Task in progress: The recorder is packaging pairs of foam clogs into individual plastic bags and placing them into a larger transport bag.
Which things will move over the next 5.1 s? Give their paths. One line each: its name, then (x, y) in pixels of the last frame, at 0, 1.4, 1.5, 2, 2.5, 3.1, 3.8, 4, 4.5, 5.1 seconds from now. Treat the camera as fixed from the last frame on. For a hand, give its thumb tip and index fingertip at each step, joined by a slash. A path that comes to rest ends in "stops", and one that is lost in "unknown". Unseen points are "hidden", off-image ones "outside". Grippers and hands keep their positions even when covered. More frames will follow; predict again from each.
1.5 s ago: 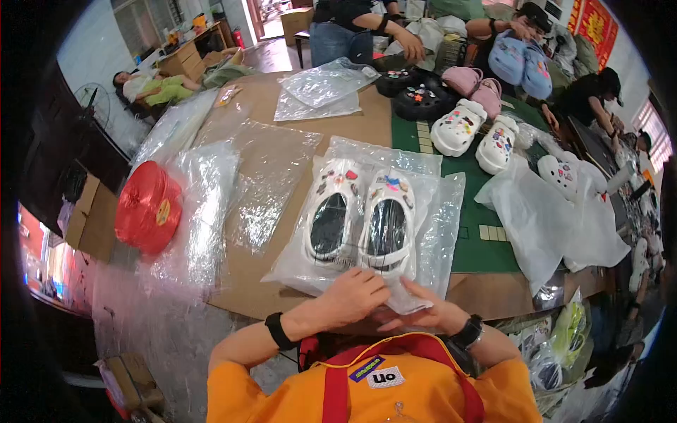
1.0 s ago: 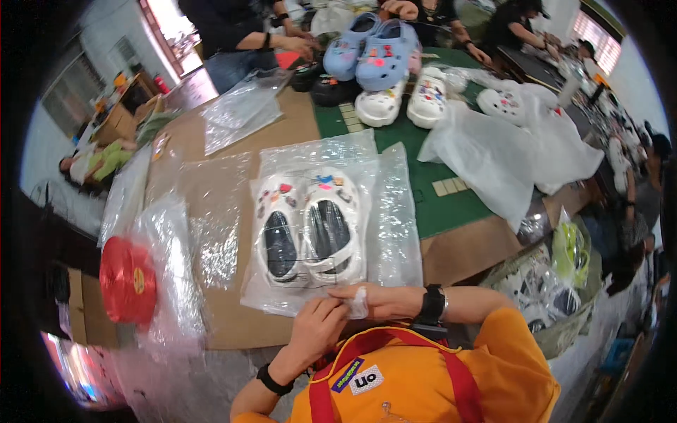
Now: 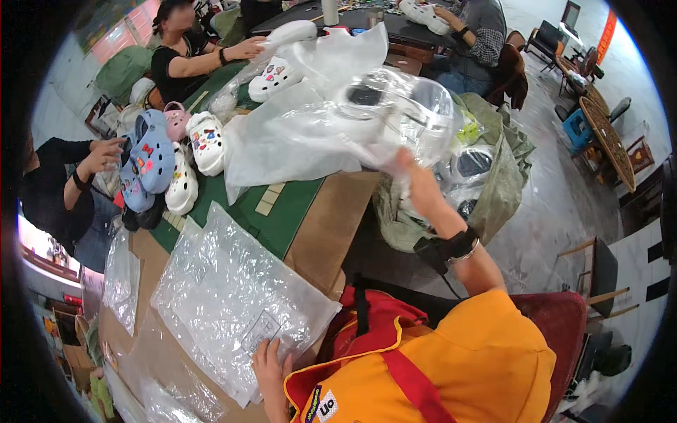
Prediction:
bagged pair of white clogs: (394, 114) (444, 141) stops
pair of light blue clogs: (146, 159) (146, 159) (146, 159) (146, 159) (146, 159) (146, 159) (146, 159) (151, 271) (157, 270) (190, 402)
clear plastic slipper bag: (252, 296) (252, 296) (252, 296) (232, 310) (223, 307) (220, 292) (233, 304) stops
left hand: (290, 358)/(276, 341) (295, 351)/(285, 336) (294, 350)/(279, 333) (288, 350)/(274, 340) (280, 343)/(277, 321) (232, 368)/(226, 346) (219, 374)/(198, 363) (257, 392)/(230, 389) (273, 395)/(251, 394) outside
right hand: (405, 154)/(391, 154) (417, 159)/(421, 157) (379, 167)/(385, 151) (326, 320)/(302, 321) (303, 302)/(290, 304) (302, 279)/(282, 289) (191, 271)/(179, 272) (160, 243)/(148, 247) (138, 260)/(134, 262) (166, 389)/(163, 379)

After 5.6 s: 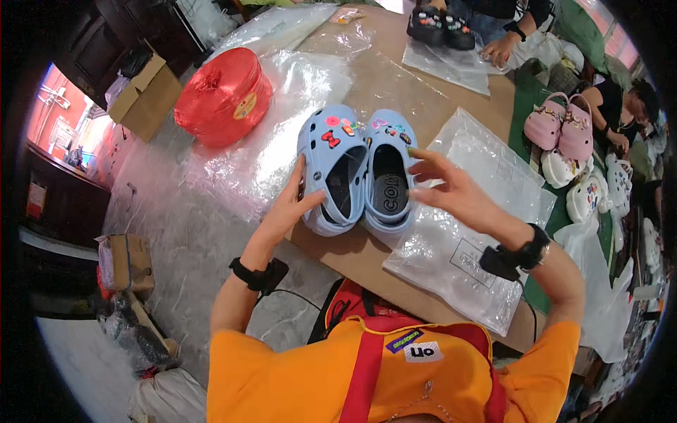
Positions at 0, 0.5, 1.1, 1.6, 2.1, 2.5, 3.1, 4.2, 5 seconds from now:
pair of light blue clogs: (358, 171) (358, 170) (351, 166) (347, 160) (352, 150) (435, 286) (425, 238) (450, 236) (439, 239)
clear plastic slipper bag: (476, 227) (476, 227) (476, 227) (476, 231) (478, 216) (487, 180) (505, 199) (477, 206) (468, 202)
left hand: (325, 194)/(302, 158) (328, 185)/(318, 155) (360, 174)/(325, 158) (354, 160)/(333, 155) (330, 149)/(339, 145) (421, 261)/(434, 253) (427, 236)/(411, 225) (435, 253)/(445, 230) (403, 183)/(397, 181)
right hand: (415, 193)/(411, 157) (474, 319)/(467, 304) (478, 326)/(486, 308) (487, 327)/(488, 322) (517, 289)/(532, 263) (517, 267)/(528, 236) (496, 281)/(499, 253) (476, 294)/(480, 277) (498, 287)/(493, 282)

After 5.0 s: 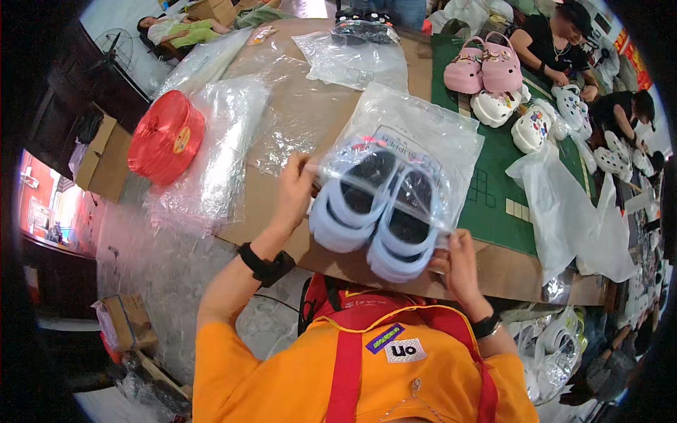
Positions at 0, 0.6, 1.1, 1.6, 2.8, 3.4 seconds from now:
pair of light blue clogs: (379, 206) (406, 127) (406, 132) (403, 143) stops
clear plastic slipper bag: (400, 164) (411, 107) (402, 147) (391, 170) (394, 168) (404, 164)
left hand: (317, 160)/(315, 161) (310, 12)/(317, 2) (302, 141)/(311, 136) (302, 170)/(305, 163) (418, 244)/(424, 239) (336, 186)/(338, 174)
right hand: (453, 234)/(448, 232) (549, 75)/(539, 82) (479, 202)/(483, 198) (444, 254)/(443, 249) (457, 243)/(464, 234) (464, 235)/(469, 221)

